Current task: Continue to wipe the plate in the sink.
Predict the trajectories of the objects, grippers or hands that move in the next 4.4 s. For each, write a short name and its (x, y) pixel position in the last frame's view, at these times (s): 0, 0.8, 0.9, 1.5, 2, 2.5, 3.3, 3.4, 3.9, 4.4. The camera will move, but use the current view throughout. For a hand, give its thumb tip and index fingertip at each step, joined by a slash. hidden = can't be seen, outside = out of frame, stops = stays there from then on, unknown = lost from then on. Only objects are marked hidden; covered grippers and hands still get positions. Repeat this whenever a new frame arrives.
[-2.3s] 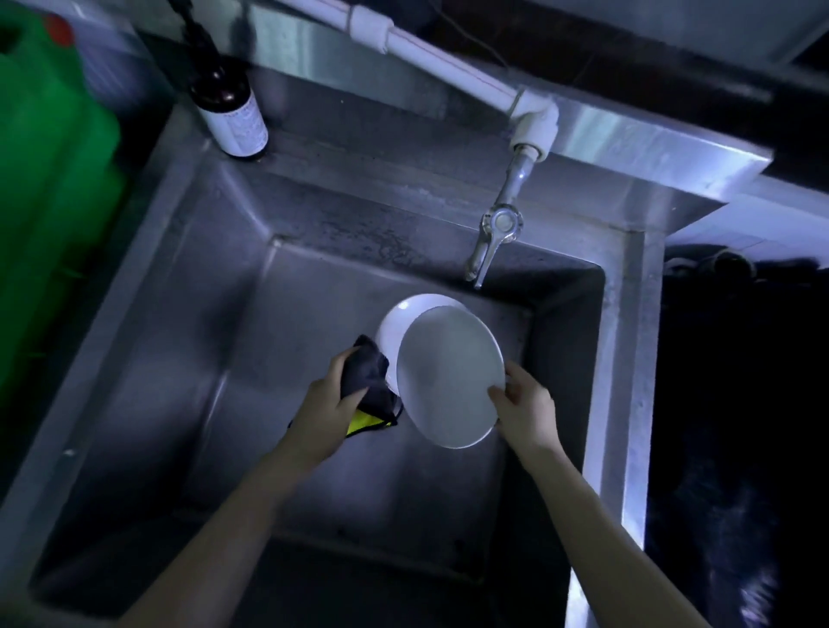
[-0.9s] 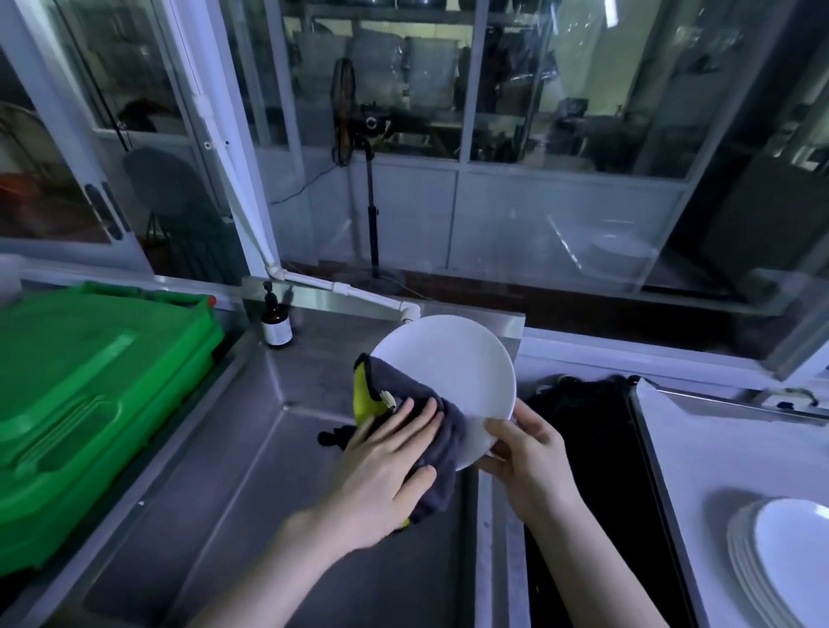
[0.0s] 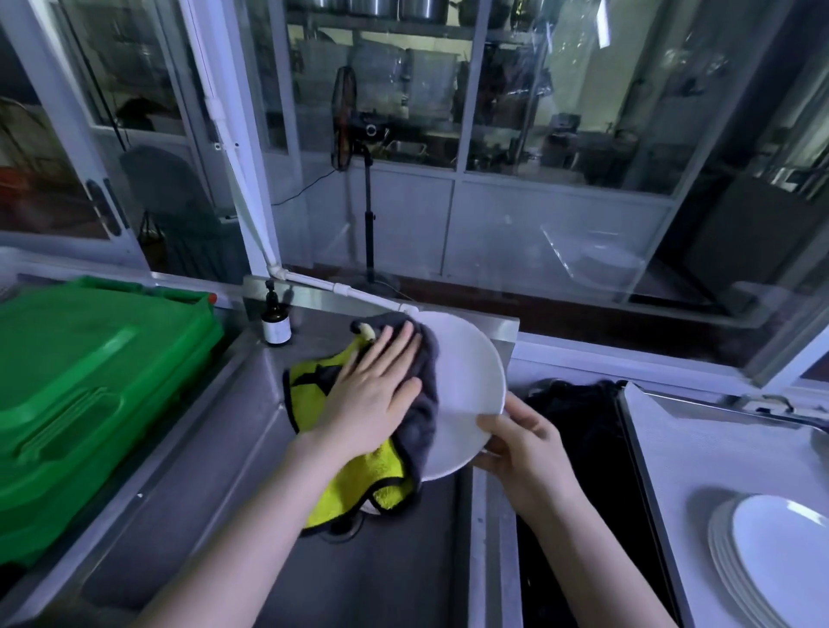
yellow and gray cloth: (367, 427) (393, 424) (385, 412) (365, 441) (343, 420) (347, 417) (379, 435) (393, 435) (372, 434) (370, 443)
white round plate: (427, 395) (434, 389) (419, 399) (403, 440) (374, 416) (387, 418) (413, 406) (411, 401) (420, 430) (423, 437)
left hand: (415, 382)/(414, 340) (427, 443)/(440, 394) (444, 443)/(459, 392) (403, 390)/(393, 360) (369, 378)/(361, 346) (377, 374)/(375, 346) (364, 356)/(358, 340) (352, 362)/(344, 349) (393, 370)/(391, 335) (395, 378)/(395, 342)
right hand: (475, 423)/(463, 390) (476, 420)/(464, 389) (462, 434)/(446, 403) (448, 411)/(424, 395) (376, 359)/(386, 372) (400, 359)/(420, 382) (461, 345)/(455, 369) (473, 368)/(459, 384) (437, 350)/(448, 377) (435, 359)/(454, 388)

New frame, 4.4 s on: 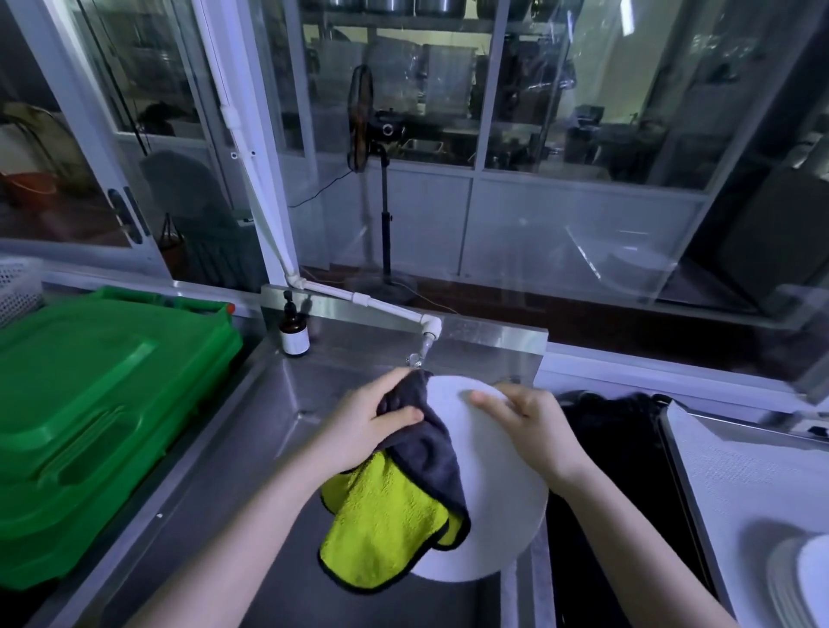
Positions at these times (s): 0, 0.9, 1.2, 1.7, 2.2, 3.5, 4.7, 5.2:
yellow and gray cloth: (398, 482) (405, 448) (387, 469) (385, 476) (383, 483) (397, 455) (418, 466) (390, 470)
white round plate: (456, 477) (435, 413) (450, 445) (453, 462) (452, 482) (444, 438) (435, 424) (444, 454)
left hand: (424, 410)/(423, 368) (384, 382)/(374, 335) (406, 393)/(413, 340) (417, 398)/(427, 352) (418, 412)/(437, 367) (400, 383)/(395, 342) (372, 397)/(364, 381) (396, 398)/(392, 363)
right hand: (468, 390)/(488, 422) (494, 378)/(484, 396) (469, 372)/(475, 394) (470, 385)/(478, 413) (461, 397)/(485, 428) (476, 378)/(475, 393) (488, 387)/(477, 409) (456, 379)/(455, 394)

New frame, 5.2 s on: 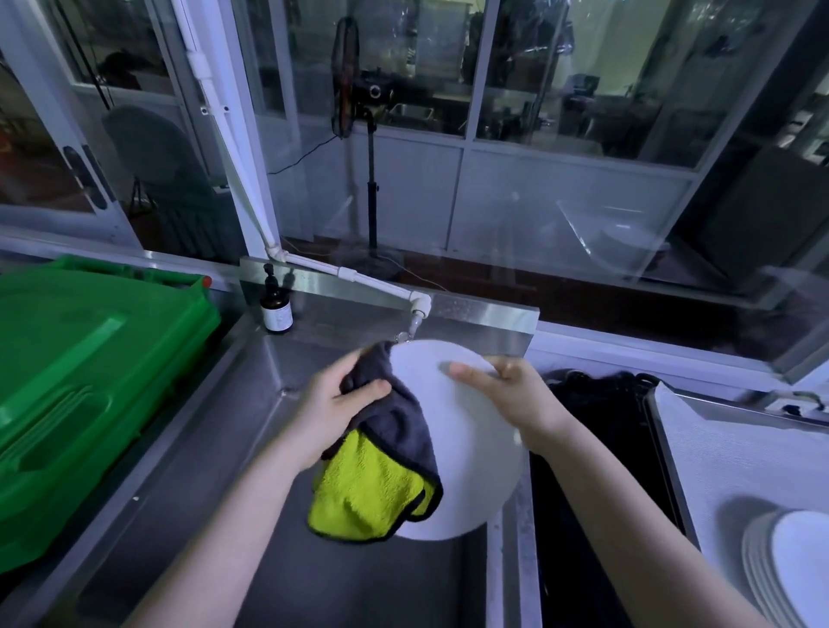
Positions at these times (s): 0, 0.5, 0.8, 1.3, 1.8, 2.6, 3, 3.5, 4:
yellow and gray cloth: (380, 456) (359, 418) (355, 426) (324, 403) (366, 368) (380, 414) (363, 423) (364, 415) (425, 446)
white round plate: (437, 440) (387, 373) (401, 377) (403, 388) (397, 415) (417, 406) (419, 416) (429, 405) (457, 350)
left hand: (386, 381)/(382, 345) (325, 356)/(318, 336) (333, 350)/(336, 339) (272, 338)/(276, 328) (375, 374)/(363, 332) (397, 354)/(394, 312) (392, 346)/(392, 311) (398, 358)/(405, 314) (431, 410)/(432, 360)
right hand: (450, 362)/(449, 378) (448, 422)/(454, 356) (448, 414)/(421, 396) (439, 423)/(416, 412) (409, 421)/(400, 402) (432, 417)/(419, 386) (432, 431)/(423, 400) (462, 413)/(451, 381) (490, 361)/(483, 341)

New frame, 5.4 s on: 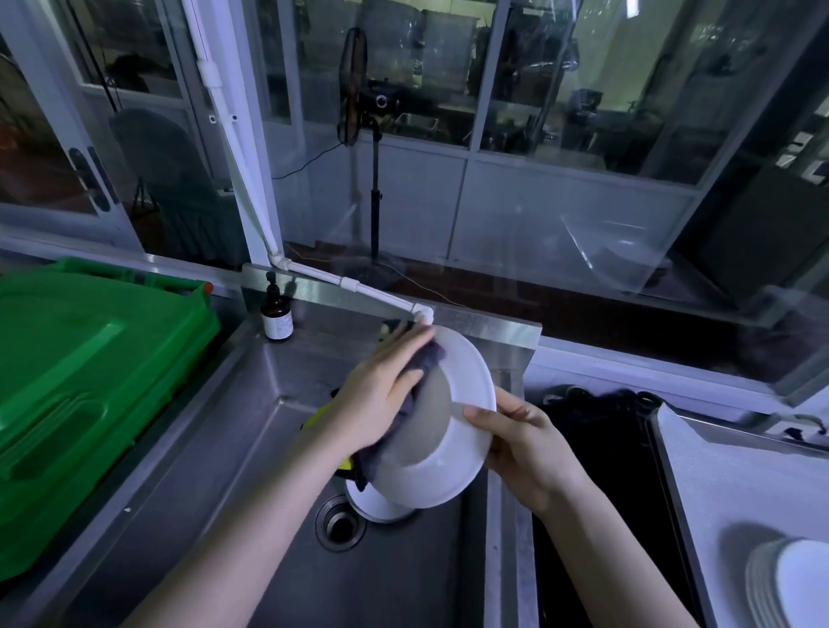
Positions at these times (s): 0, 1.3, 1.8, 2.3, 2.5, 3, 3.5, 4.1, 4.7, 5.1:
yellow and gray cloth: (382, 414) (403, 411) (386, 453) (410, 442) (423, 475) (385, 474) (317, 493) (302, 525) (516, 572) outside
white round plate: (427, 417) (451, 385) (444, 422) (454, 390) (460, 399) (442, 418) (379, 414) (369, 436) (629, 517) outside
left hand: (414, 367)/(429, 322) (443, 433)/(455, 379) (402, 369)/(413, 331) (466, 459)/(473, 407) (437, 429)/(444, 381) (421, 448)/(433, 399) (320, 415)/(332, 400) (312, 442)/(321, 422) (548, 491)/(567, 465) (757, 597)/(769, 562)
right hand: (464, 413)/(448, 387) (491, 396)/(474, 372) (480, 426)/(470, 398) (494, 401)/(482, 381) (499, 414)/(484, 390) (484, 429)/(469, 401) (407, 457)/(388, 438) (394, 506)/(376, 476) (702, 556)/(705, 528) outside

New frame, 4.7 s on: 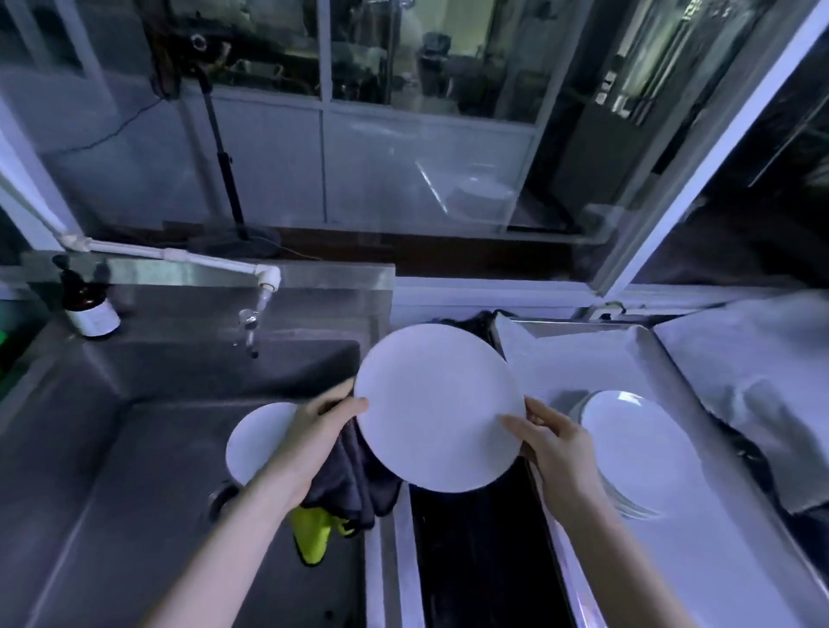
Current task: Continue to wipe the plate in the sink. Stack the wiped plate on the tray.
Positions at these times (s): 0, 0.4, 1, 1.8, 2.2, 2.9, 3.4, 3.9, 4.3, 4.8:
yellow and gray cloth: (342, 486) (531, 487) (557, 485) (551, 483) (385, 449) (192, 463) (231, 453) (235, 454) (215, 461) (186, 407)
white round plate: (439, 408) (615, 439) (642, 448) (629, 442) stops
white round plate: (268, 444) (268, 444) (268, 444) (268, 444) (268, 444) (268, 444) (268, 444) (273, 442) (262, 436) (232, 429)
left hand: (367, 406)/(382, 379) (550, 441)/(555, 412) (594, 443)/(598, 433) (570, 434)/(574, 413) (389, 394)/(378, 381) (206, 446)/(195, 405) (236, 439)/(228, 408) (244, 441)/(232, 413) (224, 448)/(207, 421) (176, 450)/(200, 399)
right hand: (499, 421)/(501, 400) (678, 463)/(681, 448) (697, 478)/(726, 486) (627, 447)/(627, 426) (390, 469)/(393, 400) (257, 426)/(260, 411) (294, 445)/(309, 432) (292, 431)/(309, 431) (294, 434)/(294, 425) (266, 431)/(267, 411)

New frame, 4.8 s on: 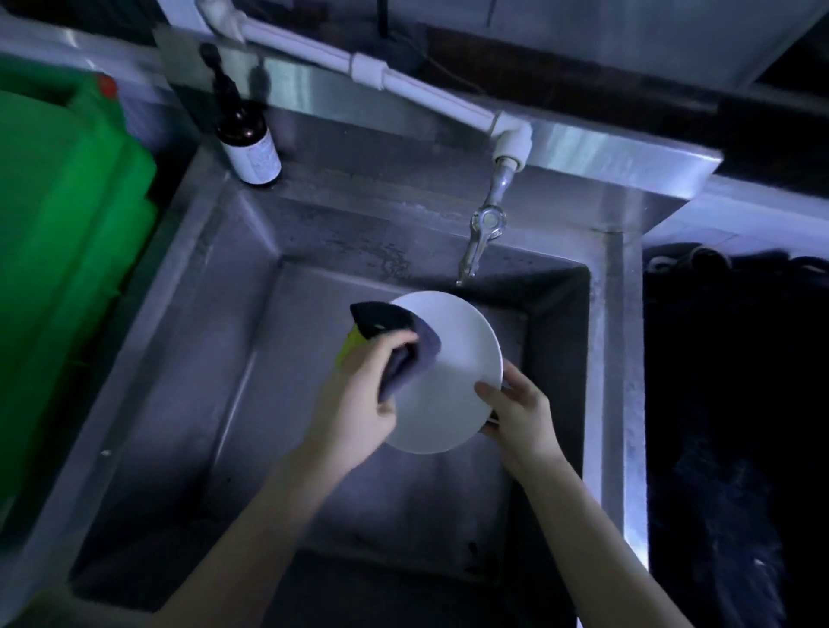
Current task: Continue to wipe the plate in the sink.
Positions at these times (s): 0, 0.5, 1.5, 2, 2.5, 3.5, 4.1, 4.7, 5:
yellow and gray cloth: (391, 344) (486, 466) (759, 546) (707, 539) (643, 504) outside outside outside (647, 586)
white round plate: (430, 372) (553, 438) outside outside outside outside outside outside (758, 500)
left hand: (376, 400)/(411, 341) (510, 460)/(542, 425) outside (769, 578)/(811, 451) (753, 478)/(738, 309) (828, 540)/outside outside outside (597, 427)/(586, 393)
right hand: (476, 390)/(476, 359) (610, 479)/(613, 436) outside outside outside outside outside outside outside

